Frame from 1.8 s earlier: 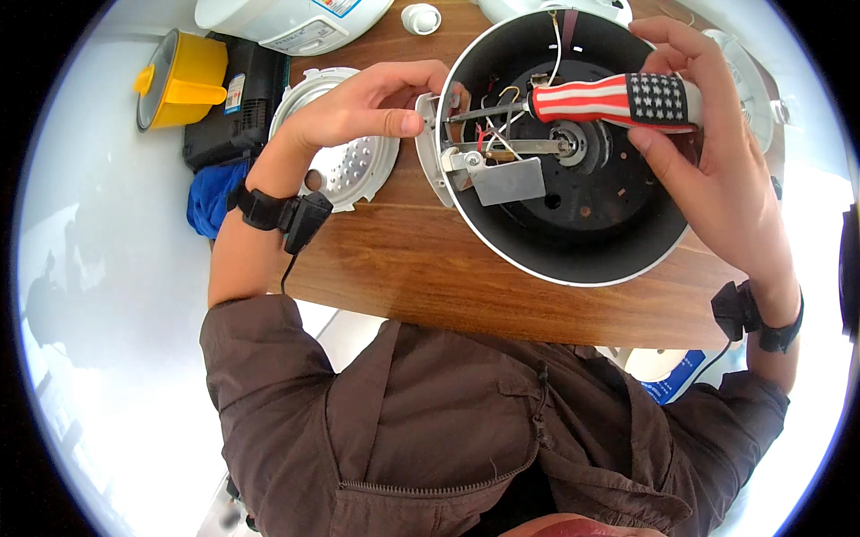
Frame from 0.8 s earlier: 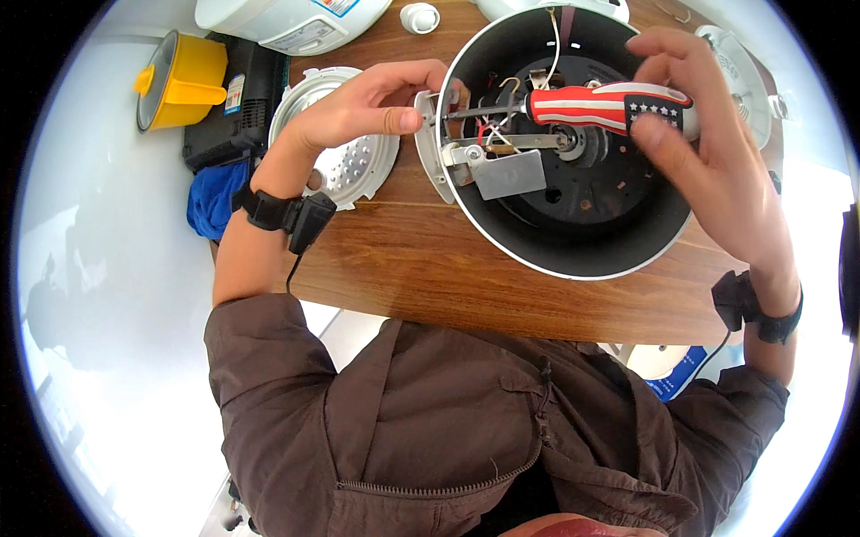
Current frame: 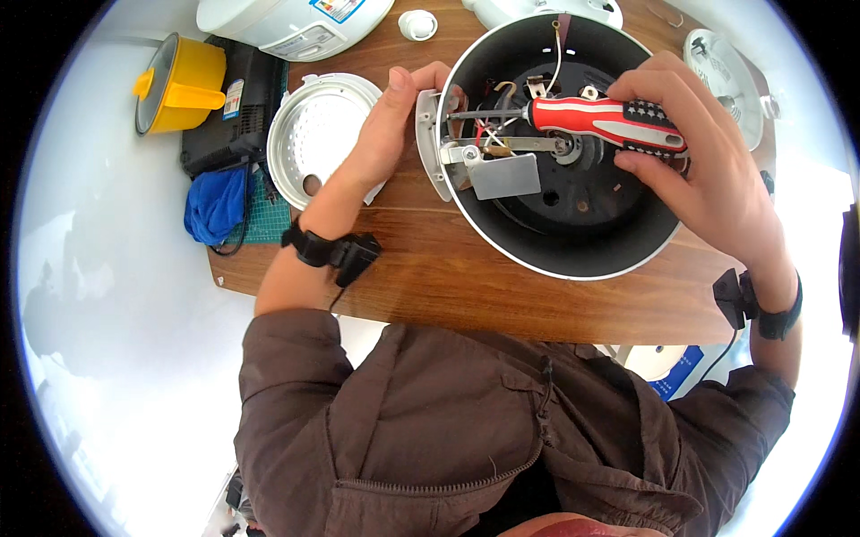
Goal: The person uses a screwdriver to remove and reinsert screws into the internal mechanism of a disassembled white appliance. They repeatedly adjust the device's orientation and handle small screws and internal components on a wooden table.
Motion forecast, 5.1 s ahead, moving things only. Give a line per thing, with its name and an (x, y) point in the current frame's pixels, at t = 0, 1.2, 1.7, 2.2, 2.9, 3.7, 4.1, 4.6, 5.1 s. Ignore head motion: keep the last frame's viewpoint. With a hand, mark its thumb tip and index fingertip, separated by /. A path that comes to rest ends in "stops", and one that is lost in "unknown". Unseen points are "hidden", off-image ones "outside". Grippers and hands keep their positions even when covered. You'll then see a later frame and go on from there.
stars-and-stripes screwdriver: (580, 117) (581, 130) (585, 104) (583, 117) (584, 105) (581, 124) (569, 116) (572, 119) (559, 122)
left hand: (400, 71)/(466, 87) (420, 85)/(442, 92) (420, 90)/(444, 94) (419, 84)/(443, 93) (419, 85)/(438, 94) (429, 86)/(446, 95) (415, 87)/(432, 97) (422, 86)/(441, 96) (434, 81)/(453, 96)
right hand: (634, 157)/(620, 95) (633, 164)/(616, 132) (592, 104)/(620, 75) (636, 148)/(624, 105) (652, 153)/(644, 86) (607, 137)/(618, 109) (630, 152)/(614, 89) (595, 112)/(617, 123) (632, 149)/(614, 116)

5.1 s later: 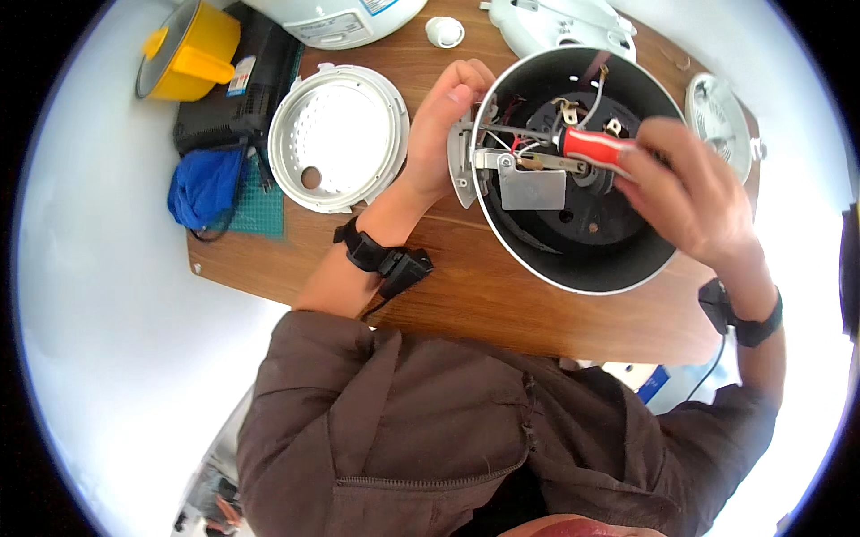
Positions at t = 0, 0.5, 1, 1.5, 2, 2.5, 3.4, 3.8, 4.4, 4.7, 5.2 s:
stars-and-stripes screwdriver: (586, 145) (580, 147) (567, 149) (579, 164) (654, 166) (693, 251) (653, 276) stops
left hand: (466, 89)/(478, 107) (475, 85)/(492, 102) (488, 76)/(498, 91) (490, 72)/(509, 91) (483, 71)/(491, 74) (488, 218)/(449, 80) (489, 202)/(464, 84) (489, 206)/(466, 81) (500, 216)/(475, 81) (506, 223)/(490, 81) (500, 227)/(489, 67)
right hand: (637, 176)/(632, 147) (626, 144)/(633, 127) (617, 140)/(632, 132) (628, 118)/(632, 147) (700, 142)/(695, 135) (695, 254)/(698, 236) (691, 234)/(709, 197) (686, 197)/(695, 130) (674, 204)/(685, 128) stops

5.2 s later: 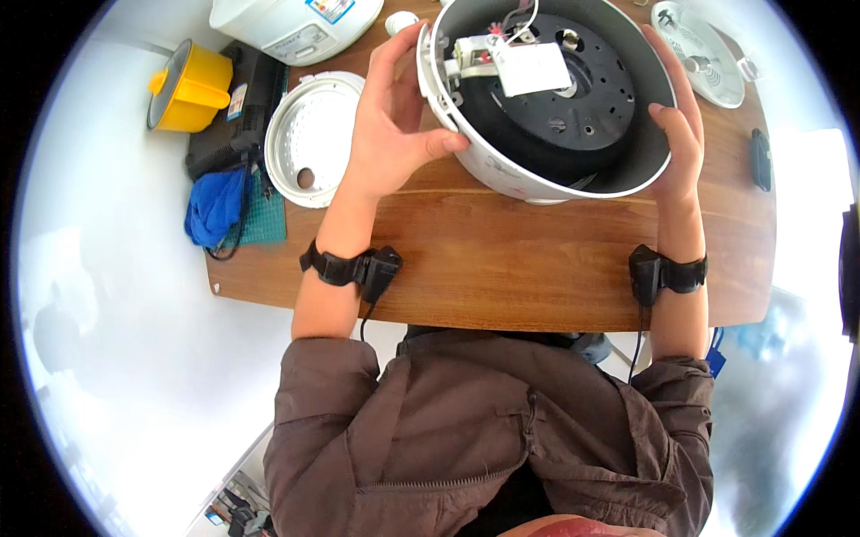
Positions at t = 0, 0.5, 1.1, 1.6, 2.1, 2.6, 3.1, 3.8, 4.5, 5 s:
white floral rice cooker body: (550, 97) (545, 102) (548, 104) (554, 112) (568, 117) (579, 100) (567, 79) stops
left hand: (470, 160)/(426, 22) (470, 136)/(426, 11) (492, 151)/(458, 28) (438, 107)/(461, 59) (462, 106)/(474, 50) (517, 89)/(491, 20) (546, 130)/(504, 42) (516, 158)/(510, 75) (520, 171)/(514, 106) (527, 169)/(534, 103)
right hand: (661, 106)/(642, 33) (663, 106)/(642, 36) (663, 105)/(641, 32) (665, 96)/(636, 29) (674, 84)/(637, 17) (691, 96)/(664, 75) (565, 130)/(581, 93) (594, 163)/(613, 127) (595, 172)/(609, 134) (595, 178)/(601, 135)

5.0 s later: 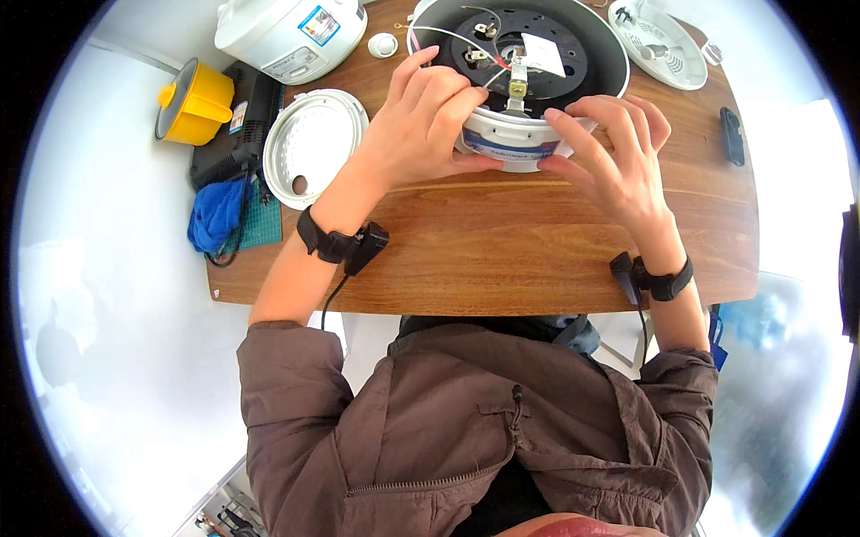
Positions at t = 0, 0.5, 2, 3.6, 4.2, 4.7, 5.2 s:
left hand: (495, 159)/(488, 95) (480, 160)/(485, 109) (474, 150)/(481, 118) (500, 155)/(478, 129) (492, 162)/(472, 124) (507, 158)/(482, 118) (500, 163)/(499, 121)
right hand: (558, 161)/(551, 116) (553, 169)/(546, 109) (555, 163)/(561, 134) (543, 159)/(568, 145) (546, 161)/(555, 126) (542, 155)/(552, 125) (544, 166)/(584, 99)

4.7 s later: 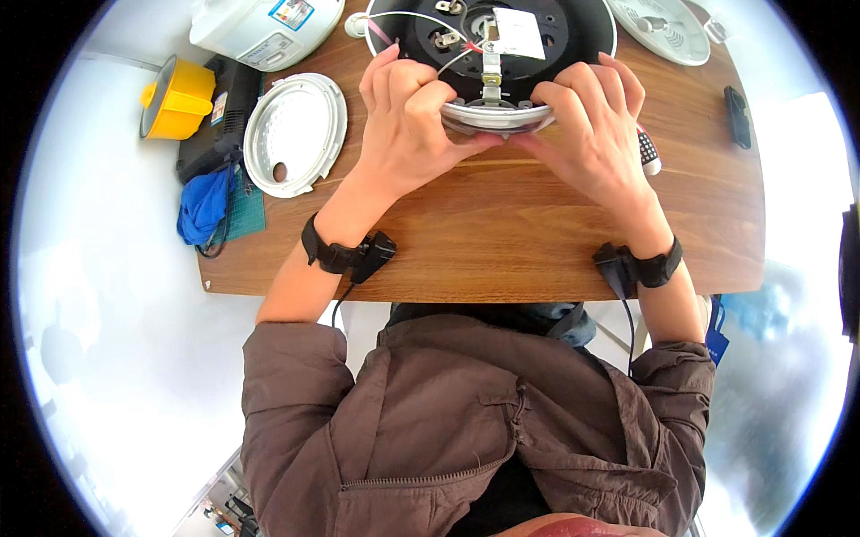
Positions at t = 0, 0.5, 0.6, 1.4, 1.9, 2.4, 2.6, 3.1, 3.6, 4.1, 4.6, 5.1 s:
white floral rice cooker body: (492, 47) (493, 48) (491, 46) (480, 26) (521, 36) (514, 13) (505, 23) (506, 31) (507, 28) (502, 34) (501, 37) (498, 18)
left hand: (491, 136)/(456, 92) (485, 141)/(476, 94) (487, 145)/(475, 95) (413, 69)/outside (447, 81)/outside (423, 74)/outside (420, 78)/(369, 0) (429, 82)/(377, 14) (440, 85)/(386, 14) (437, 84)/(385, 20) (446, 87)/(390, 32) (447, 82)/(378, 18)
right hand: (529, 132)/(537, 97) (530, 143)/(571, 66) (561, 129)/(633, 54) (608, 107)/(582, 44) (587, 124)/(537, 37) (456, 96)/(454, 68) (444, 111)/(447, 79) (447, 114)/(452, 90) (450, 105)/(460, 90) (451, 110)/(458, 93) (452, 113)/(457, 99) (451, 104)/(465, 84)

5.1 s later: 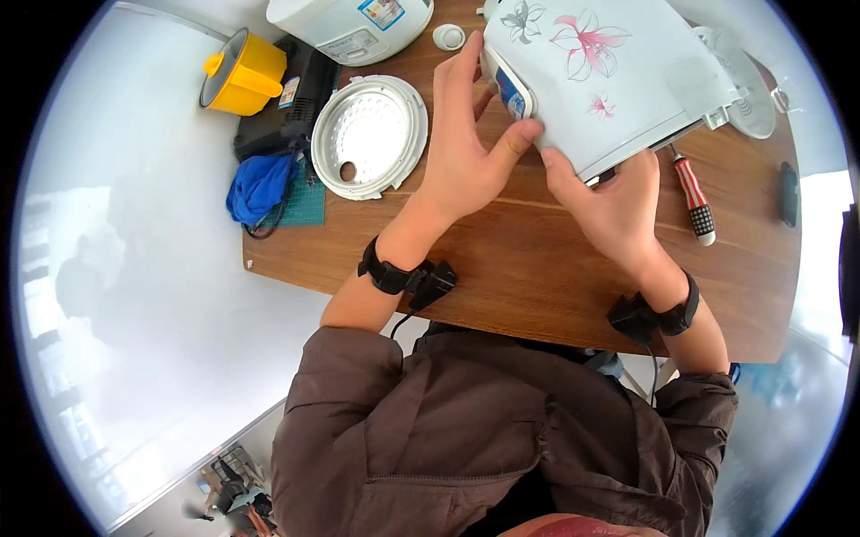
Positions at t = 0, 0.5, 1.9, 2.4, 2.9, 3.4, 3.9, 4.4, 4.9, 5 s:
white floral rice cooker body: (605, 78) (599, 67) (599, 77) (604, 83) (597, 83) (593, 107) (570, 134) (569, 171) stops
left hand: (546, 132)/(483, 45) (542, 122)/(478, 65) (509, 133)/(527, 79) (528, 135)/(524, 56) (537, 130)/(472, 28) (519, 174)/(486, 49) (486, 197)/(508, 198) (454, 200)/(463, 203) (436, 195)/(407, 148) (416, 188)/(396, 134)
right hand: (547, 155)/(561, 136) (563, 137)/(571, 111) (567, 137)/(569, 113) (587, 123)/(573, 95) (564, 151)/(549, 107) (542, 225)/(548, 180) (620, 347)/(615, 297) (593, 299)/(611, 255) (602, 301)/(626, 255) (603, 301)/(628, 255)

